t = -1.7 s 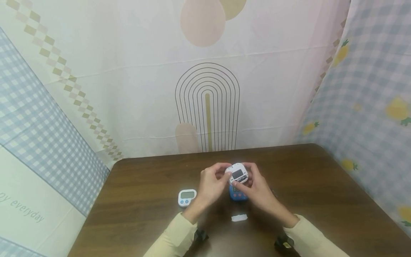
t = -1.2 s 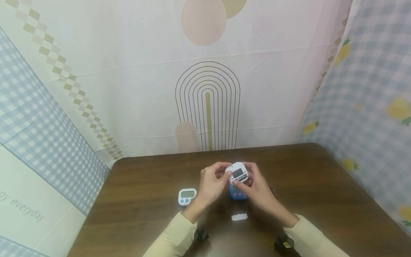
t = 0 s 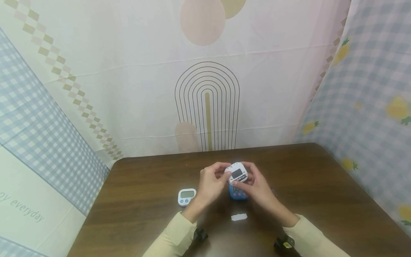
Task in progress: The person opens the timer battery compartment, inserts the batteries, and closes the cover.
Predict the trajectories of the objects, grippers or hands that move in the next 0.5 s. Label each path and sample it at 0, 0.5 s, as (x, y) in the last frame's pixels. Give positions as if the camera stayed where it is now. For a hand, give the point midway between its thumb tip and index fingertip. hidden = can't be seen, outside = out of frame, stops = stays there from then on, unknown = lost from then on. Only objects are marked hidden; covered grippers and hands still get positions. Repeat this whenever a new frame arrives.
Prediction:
right hand: (237, 173) (235, 186)

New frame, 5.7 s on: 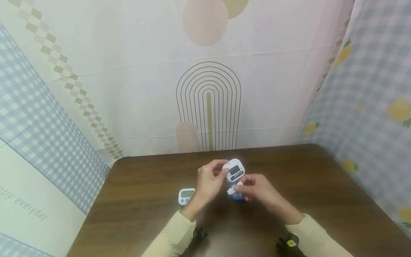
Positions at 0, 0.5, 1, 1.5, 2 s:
white battery cover: (234, 188) (236, 182) stops
right hand: (237, 189) (241, 180) (243, 180) (244, 178) (244, 176)

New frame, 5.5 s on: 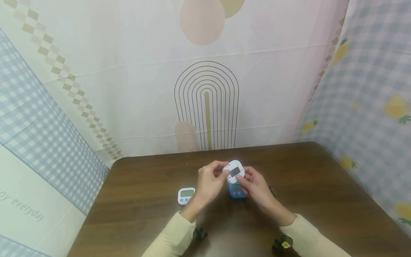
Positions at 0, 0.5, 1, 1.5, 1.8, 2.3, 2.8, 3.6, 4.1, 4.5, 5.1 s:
white digital timer with blue buttons: (234, 171) (234, 171) (232, 171) (231, 171) (230, 171) (229, 172) (230, 169) (225, 171) (223, 175) (222, 177) (221, 181)
left hand: (230, 167) (230, 167) (229, 167) (228, 167) (226, 167) (226, 166) (229, 169) (228, 173) (226, 177) (224, 179) (224, 182)
right hand: (238, 174) (237, 174) (236, 174) (236, 174) (234, 173) (230, 172) (234, 169) (232, 172) (231, 175) (230, 179) (231, 185)

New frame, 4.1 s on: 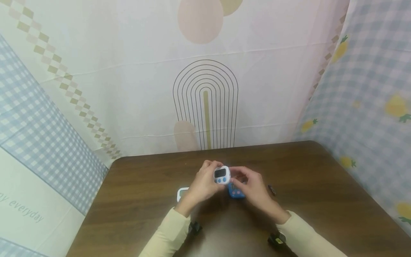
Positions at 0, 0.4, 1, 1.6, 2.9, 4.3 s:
white digital timer with blue buttons: (222, 175) (221, 177) (221, 181) (218, 187) (217, 190) (216, 191)
left hand: (225, 176) (224, 178) (224, 182) (221, 189) (219, 192) (214, 188)
right hand: (231, 175) (230, 179) (231, 185) (227, 193) (224, 199) (225, 194)

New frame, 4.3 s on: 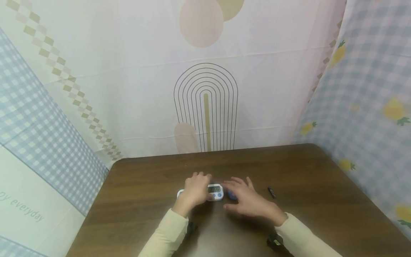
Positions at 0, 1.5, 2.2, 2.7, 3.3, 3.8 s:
white digital timer with blue buttons: (180, 193) hidden (207, 185) (213, 180) (220, 176) (226, 176)
left hand: (214, 189) (198, 197) (212, 187) (220, 179) (228, 174) (231, 176)
right hand: (224, 195) (227, 189) (226, 187) (228, 179) stops

